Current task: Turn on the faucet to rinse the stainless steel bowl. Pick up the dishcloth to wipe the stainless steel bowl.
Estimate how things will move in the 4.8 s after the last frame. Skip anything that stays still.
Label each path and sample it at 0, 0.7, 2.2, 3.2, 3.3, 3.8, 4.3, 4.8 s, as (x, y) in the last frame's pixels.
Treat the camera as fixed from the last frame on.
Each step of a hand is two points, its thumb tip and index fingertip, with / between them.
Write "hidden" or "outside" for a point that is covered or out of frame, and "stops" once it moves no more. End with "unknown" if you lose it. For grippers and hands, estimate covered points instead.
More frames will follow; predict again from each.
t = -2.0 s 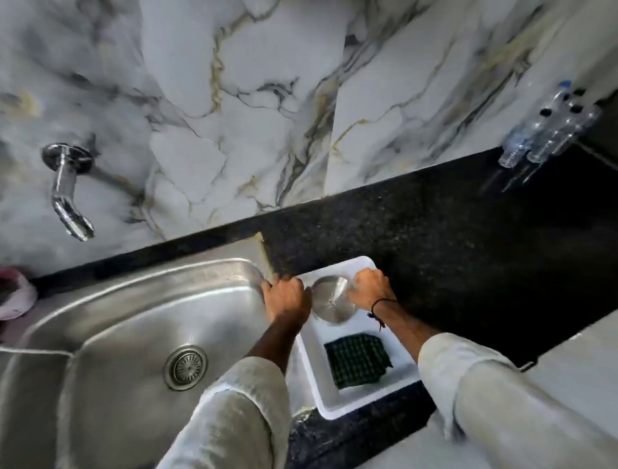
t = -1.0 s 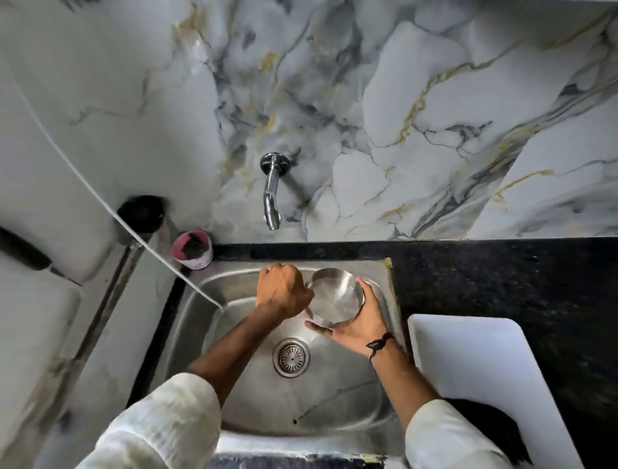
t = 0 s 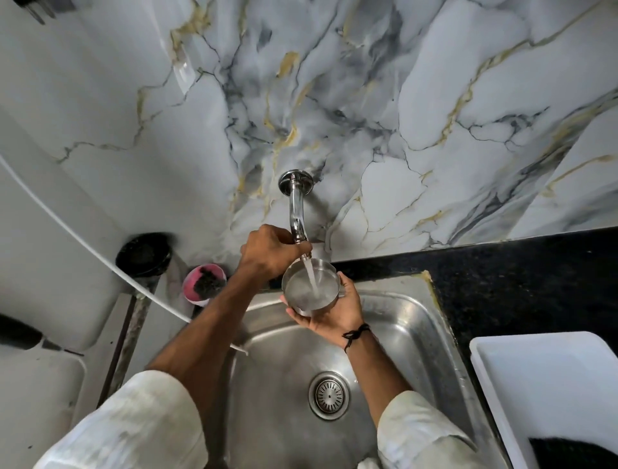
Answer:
stainless steel bowl: (311, 286) (309, 291) (316, 315) (356, 362) (358, 360) (365, 408) (394, 409) (405, 407)
green checked dishcloth: (574, 455) (574, 455) (574, 455) (574, 455) (574, 455) (575, 465) outside (521, 400)
left hand: (311, 244)/(301, 250) (304, 247)/(301, 245) (306, 246)/(301, 244) (324, 340)/(331, 338) (343, 356)/(336, 348) (402, 412)/(365, 383) (397, 389)/(398, 406) (397, 383)/(417, 389)
right hand: (331, 269)/(296, 280) (327, 274)/(300, 283) (307, 296)/(310, 297) (339, 356)/(349, 348) (352, 337)/(365, 357) (454, 386)/(438, 380) outside/(588, 442) (521, 405)/(527, 402)

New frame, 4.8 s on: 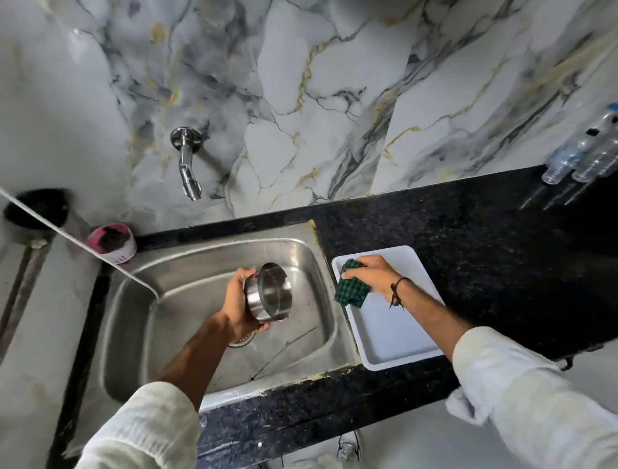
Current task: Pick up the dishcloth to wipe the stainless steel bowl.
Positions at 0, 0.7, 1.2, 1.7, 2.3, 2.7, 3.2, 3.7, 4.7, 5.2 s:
stainless steel bowl: (269, 292) (247, 281) (235, 268) (233, 271) (236, 277) (227, 264) (225, 252) (222, 248) (234, 249) (246, 236)
green checked dishcloth: (352, 284) (252, 271) (239, 254) (235, 251) (243, 256) (227, 250) (229, 239) (262, 231) (254, 220) (274, 226)
left hand: (260, 274)/(280, 282) (236, 262)/(271, 267) (221, 250)/(254, 251) (218, 248)/(253, 249) (221, 258)/(249, 258) (210, 243)/(242, 243) (207, 232)/(242, 235) (199, 230)/(230, 238) (226, 240)/(240, 241) (223, 231)/(241, 231)
right hand: (343, 280)/(348, 278) (255, 284)/(253, 292) (237, 276)/(242, 271) (215, 233)/(216, 252) (246, 210)/(227, 243) (228, 228)/(224, 245) (236, 255)/(227, 244) (254, 237)/(253, 232) (246, 234)/(249, 228) (277, 206)/(275, 204)

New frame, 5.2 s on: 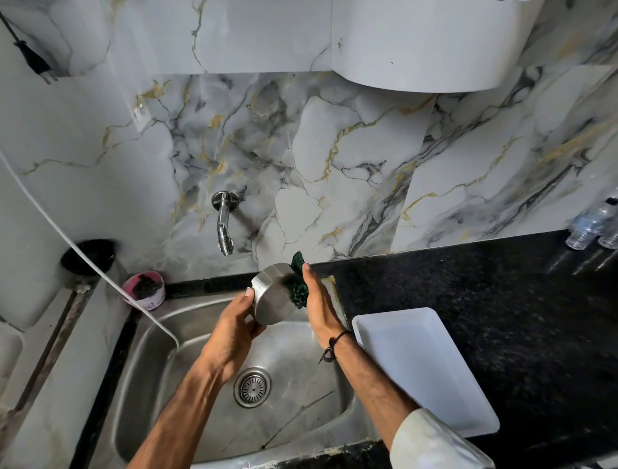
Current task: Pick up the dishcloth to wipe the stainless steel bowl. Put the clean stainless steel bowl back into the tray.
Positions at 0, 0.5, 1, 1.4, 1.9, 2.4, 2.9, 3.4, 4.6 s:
stainless steel bowl: (274, 294) (278, 300) (275, 297) (284, 333) (250, 337) (249, 328) hidden hidden (326, 325)
green checked dishcloth: (299, 283) (299, 317) (293, 329) (285, 296) (256, 322) (247, 304) (239, 312) (237, 315) (348, 352)
left hand: (254, 288)/(271, 288) (266, 292)/(270, 302) (272, 304)/(275, 313) (272, 324)/(283, 319) (230, 312)/(259, 307) (243, 314)/(259, 303) (231, 325)/(246, 313) (227, 323)/(245, 310) (306, 324)/(296, 317)
right hand: (304, 266)/(302, 263) (320, 273)/(281, 299) (299, 295)/(279, 318) (289, 294)/(283, 299) (262, 354)/(250, 325) (242, 330)/(247, 292) (222, 348)/(239, 301) (217, 346)/(238, 301) (343, 333)/(342, 335)

